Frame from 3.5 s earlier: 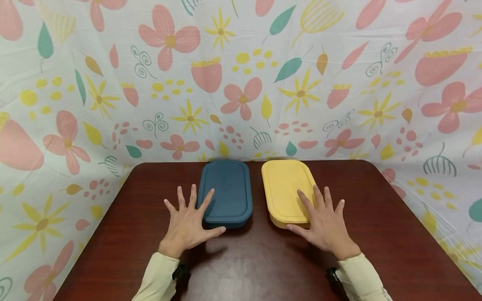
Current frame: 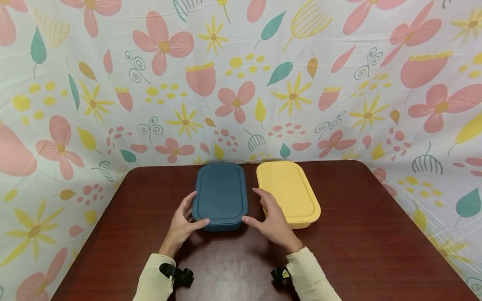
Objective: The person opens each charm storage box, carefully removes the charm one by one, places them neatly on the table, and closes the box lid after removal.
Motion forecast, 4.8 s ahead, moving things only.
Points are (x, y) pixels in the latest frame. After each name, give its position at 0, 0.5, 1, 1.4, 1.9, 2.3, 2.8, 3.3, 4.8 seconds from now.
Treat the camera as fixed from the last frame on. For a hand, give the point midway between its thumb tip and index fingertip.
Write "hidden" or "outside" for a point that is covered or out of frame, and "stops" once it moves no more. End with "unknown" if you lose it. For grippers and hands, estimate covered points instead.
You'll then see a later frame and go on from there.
right hand: (255, 203) (246, 206) (244, 206) (243, 207) (243, 209) (242, 208) (242, 208) stops

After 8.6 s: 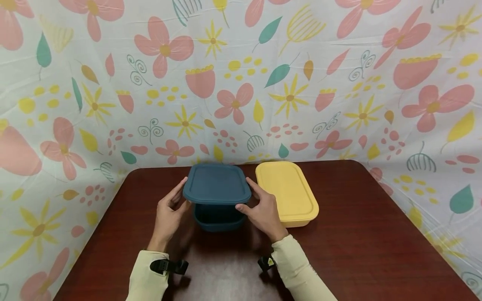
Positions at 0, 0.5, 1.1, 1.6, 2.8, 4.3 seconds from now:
dark blue box lid: (217, 183) (216, 182) (216, 182) (217, 184) (218, 174) (192, 185)
left hand: (197, 188) (192, 182) (190, 184) (191, 184) (201, 180) (173, 190)
right hand: (250, 190) (250, 188) (254, 182) (258, 181) (255, 178) (255, 185)

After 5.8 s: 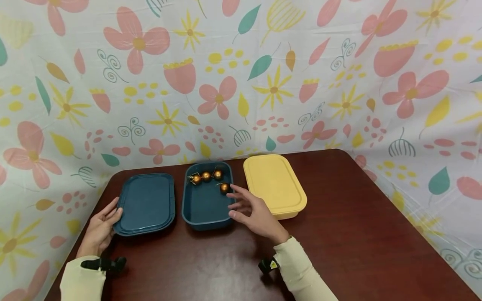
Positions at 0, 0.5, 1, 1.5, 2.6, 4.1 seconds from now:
left hand: (128, 203) (123, 203) (121, 200) (121, 199) (172, 170) (270, 186)
right hand: (236, 199) (237, 201) (240, 200) (243, 198) (260, 193) (292, 183)

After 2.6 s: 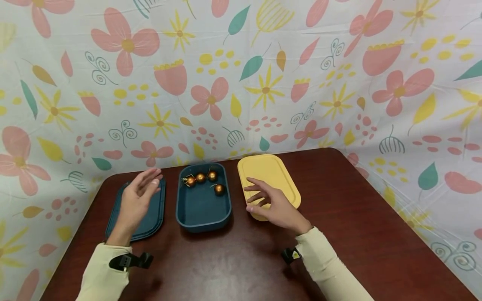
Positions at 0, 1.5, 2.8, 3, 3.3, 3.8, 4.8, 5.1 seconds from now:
left hand: (165, 173) (264, 185) (268, 193) (270, 195) (269, 196) (268, 195) (268, 192) (268, 191)
right hand: (253, 193) (285, 182) (290, 192) (289, 195) (289, 196) (290, 196) (294, 191) (296, 190)

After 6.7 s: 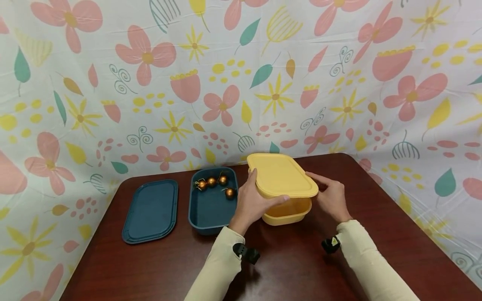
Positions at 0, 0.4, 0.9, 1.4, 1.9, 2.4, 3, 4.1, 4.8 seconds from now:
yellow box lid: (281, 174) (281, 172) (280, 168) (285, 166) (287, 161) (287, 163) (282, 184) (284, 190) (306, 180)
left hand: (278, 180) (276, 176) (273, 171) (272, 172) (269, 168) (270, 168) (266, 173) (263, 175) (265, 182)
right hand: (315, 179) (316, 176) (315, 170) (316, 163) (319, 162) (323, 155) (309, 167) (313, 179) (336, 173)

